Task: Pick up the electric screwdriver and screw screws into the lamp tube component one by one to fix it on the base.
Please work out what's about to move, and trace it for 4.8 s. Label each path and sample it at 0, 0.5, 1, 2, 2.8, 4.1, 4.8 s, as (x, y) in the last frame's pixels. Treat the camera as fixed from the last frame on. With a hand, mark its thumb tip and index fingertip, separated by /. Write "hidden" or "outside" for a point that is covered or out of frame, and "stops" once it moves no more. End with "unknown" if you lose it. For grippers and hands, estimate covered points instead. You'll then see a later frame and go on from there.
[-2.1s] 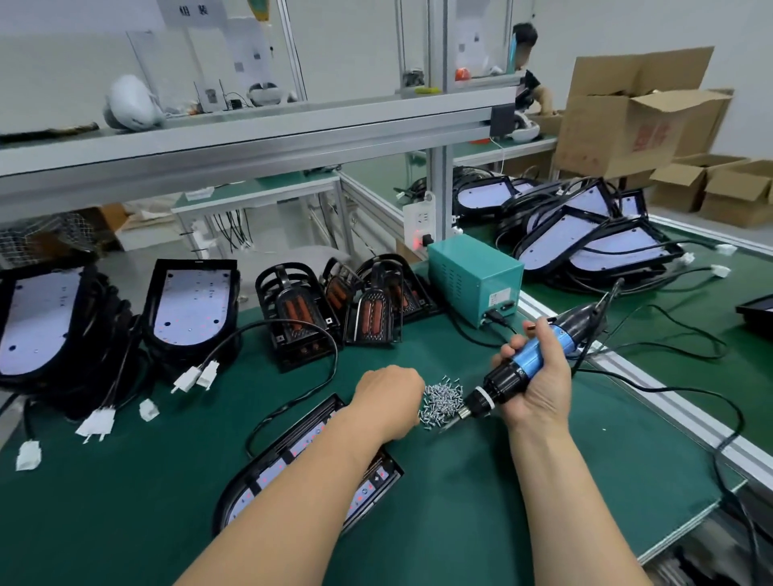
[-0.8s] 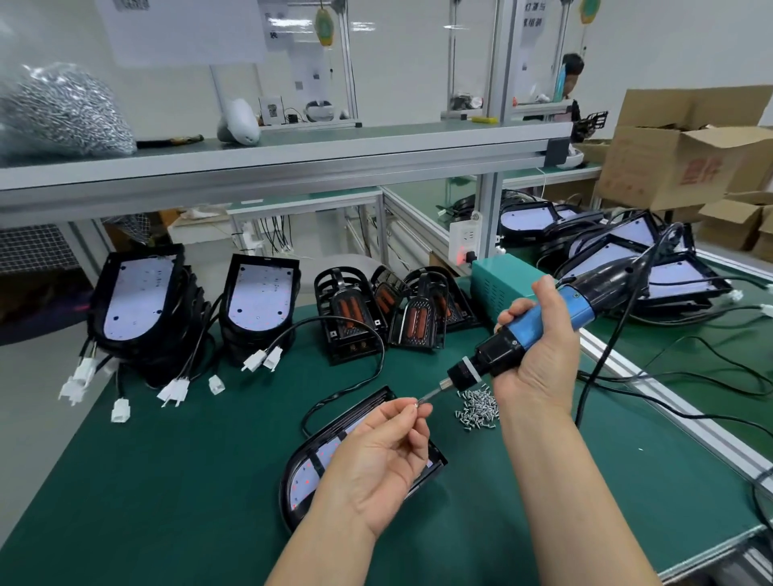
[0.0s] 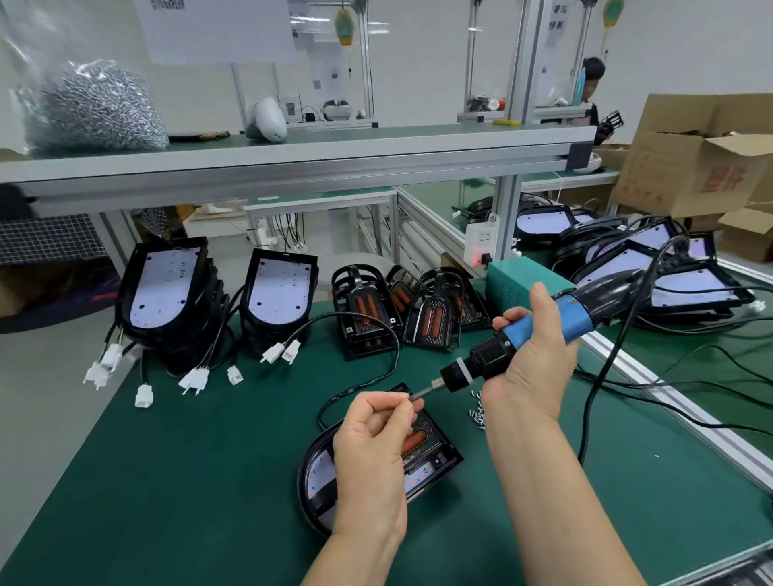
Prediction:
blue and black electric screwdriver: (550, 324) (529, 305) (435, 305) (368, 327) (343, 329) (571, 387) (565, 385)
assembled black lamp with orange strips: (393, 459) (393, 459) (371, 467) (363, 476) (369, 475) (381, 463) (379, 461)
small silver screw: (411, 398) (397, 396) (350, 427) hidden hidden hidden hidden
left hand: (410, 407)/(409, 402) (366, 418)/(345, 393) (374, 467)/(335, 427) (369, 463)/(347, 443) (371, 464)/(345, 447) (368, 466)/(347, 447) (370, 465)/(339, 436)
right hand: (530, 285)/(541, 296) (507, 266)/(521, 276) (399, 284)/(418, 289) (326, 322)/(348, 321) (299, 334)/(319, 336) (556, 349)/(559, 365) (548, 375)/(566, 398)

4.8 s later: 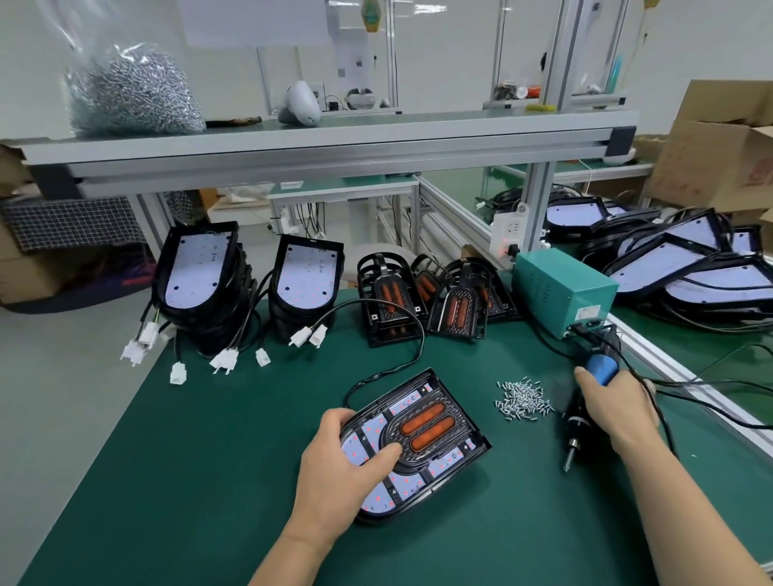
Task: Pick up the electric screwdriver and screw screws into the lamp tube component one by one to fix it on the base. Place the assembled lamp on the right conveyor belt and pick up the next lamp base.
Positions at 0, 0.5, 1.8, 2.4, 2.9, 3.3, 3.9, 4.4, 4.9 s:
assembled black lamp with orange strips: (408, 445) (409, 442) (413, 442) (412, 439) (428, 429) (530, 393) (615, 357) outside hidden
black lamp base with white LED panel: (307, 275) (307, 275) (307, 275) (307, 275) (307, 275) (307, 275) (318, 347) (318, 350) hidden
left hand: (397, 449)/(366, 419) (397, 446)/(373, 415) (396, 448)/(372, 412) (400, 445)/(372, 406) (327, 411)/(350, 410) (332, 411)/(356, 419) (363, 420)/(350, 379) (368, 411)/(356, 378) unknown
right hand: (578, 369)/(596, 392) (502, 328)/(503, 325) (438, 324)/(421, 301) (423, 397)/(415, 335) (456, 374)/(445, 334) (582, 347)/(563, 312) (677, 333)/(656, 303) outside unknown

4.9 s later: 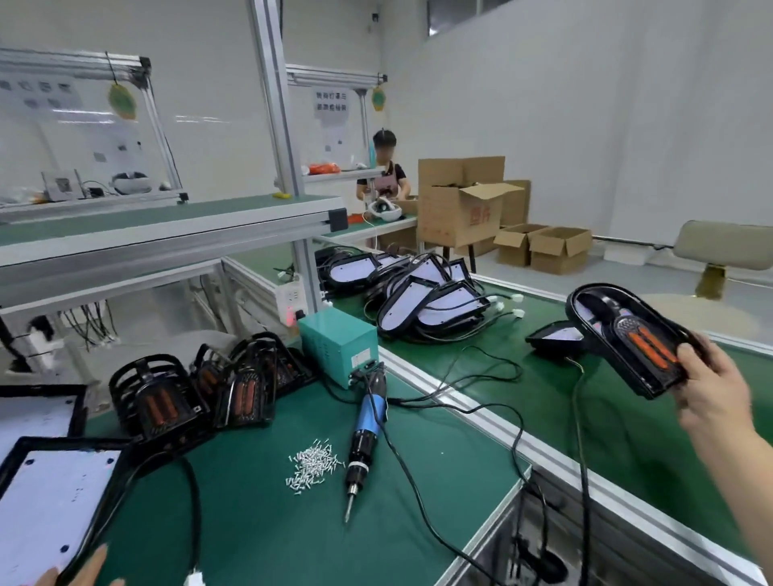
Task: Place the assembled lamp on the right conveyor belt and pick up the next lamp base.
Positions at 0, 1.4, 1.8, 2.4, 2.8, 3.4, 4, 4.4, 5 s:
black lamp base with white LED panel: hidden hidden hidden hidden (34, 518) (34, 518) (52, 509) (136, 494) (164, 578)

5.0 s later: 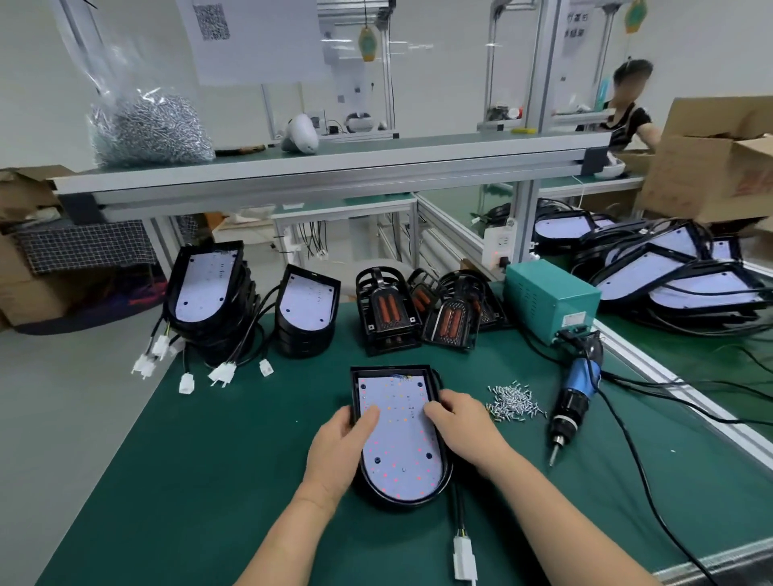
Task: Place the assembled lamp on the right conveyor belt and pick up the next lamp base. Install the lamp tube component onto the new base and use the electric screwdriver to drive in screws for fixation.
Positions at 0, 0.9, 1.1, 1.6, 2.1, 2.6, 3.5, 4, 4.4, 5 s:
black lamp base with white LED panel: (401, 435) (410, 444) (410, 443) (411, 439) (415, 450) (420, 469) (421, 486) stops
black lamp tube frame with orange strips: (452, 320) (452, 320) (452, 320) (455, 317) (512, 305) (496, 356) (424, 423) (420, 456) (420, 460) (420, 467)
left hand: (378, 408)/(374, 427) (380, 425)/(373, 415) (379, 418)/(370, 411) (376, 424)/(374, 410) (385, 426)/(394, 413) (379, 433)/(376, 452) (400, 396)/(387, 432) (407, 408)/(387, 405) (386, 398)/(397, 409) (394, 402)/(405, 411)
right hand: (431, 404)/(450, 416) (489, 342)/(488, 346) (464, 330)/(485, 330) (477, 328)/(479, 329) (535, 313)/(535, 316) (502, 305)/(505, 293) (445, 365)/(434, 363) (438, 396)/(428, 392) (445, 402)/(435, 397) (440, 411)/(427, 386)

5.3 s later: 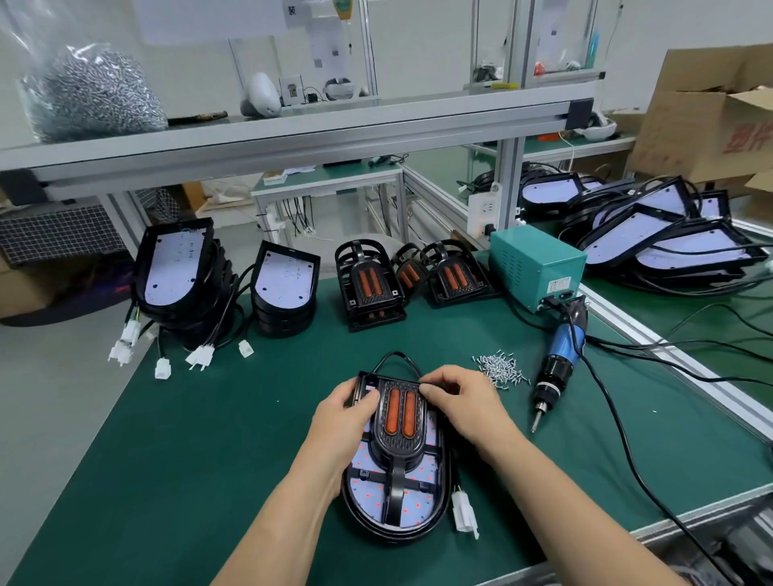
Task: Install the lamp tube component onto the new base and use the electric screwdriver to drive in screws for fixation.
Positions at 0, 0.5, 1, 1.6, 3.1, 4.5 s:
blue and black electric screwdriver: (564, 347) (564, 347) (564, 347) (564, 347) (583, 355) (598, 276)
small silver screw: hidden hidden hidden (410, 315) (427, 375) (453, 388)
left hand: (390, 389)/(383, 381) (408, 423)/(385, 387) (407, 420)/(384, 384) (400, 348)/(412, 353) (426, 376)/(431, 380) (449, 392)/(455, 395)
right hand: (421, 388)/(416, 384) (433, 371)/(428, 372) (460, 345)/(480, 338) (410, 314)/(425, 332) (564, 366)/(600, 352) (561, 244)/(571, 251)

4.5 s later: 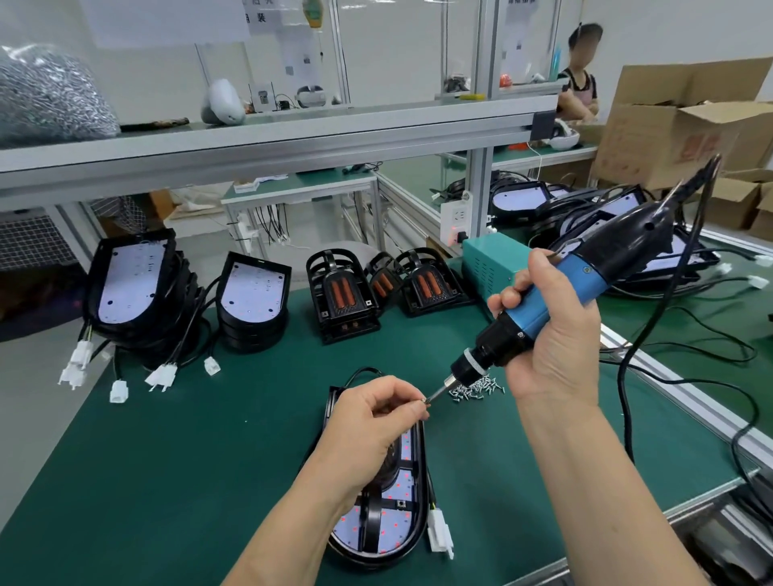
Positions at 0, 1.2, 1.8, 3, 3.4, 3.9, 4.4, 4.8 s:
blue and black electric screwdriver: (562, 290) (566, 302) (481, 286) (461, 296) (460, 298) (464, 307) (513, 279) (568, 367)
black lamp base with white LED panel: (379, 489) (379, 489) (376, 479) (377, 479) (378, 480) (377, 474) (369, 474) (384, 470)
black lamp tube frame with orange strips: (384, 468) (384, 468) (376, 455) (378, 455) (379, 454) (379, 450) (373, 452) (369, 455)
left hand: (422, 406)/(428, 410) (414, 400)/(419, 398) (394, 420)/(336, 380) (395, 417)/(343, 383) (397, 417)/(344, 383) (402, 418)/(350, 377) (398, 424)/(359, 385) (392, 373)/(359, 344)
right hand: (527, 255)/(537, 262) (548, 258)/(550, 275) (457, 259)/(467, 269) (433, 270)/(446, 282) (427, 276)/(440, 286) (430, 287)/(442, 296) (487, 250)/(496, 258) (582, 323)/(567, 334)

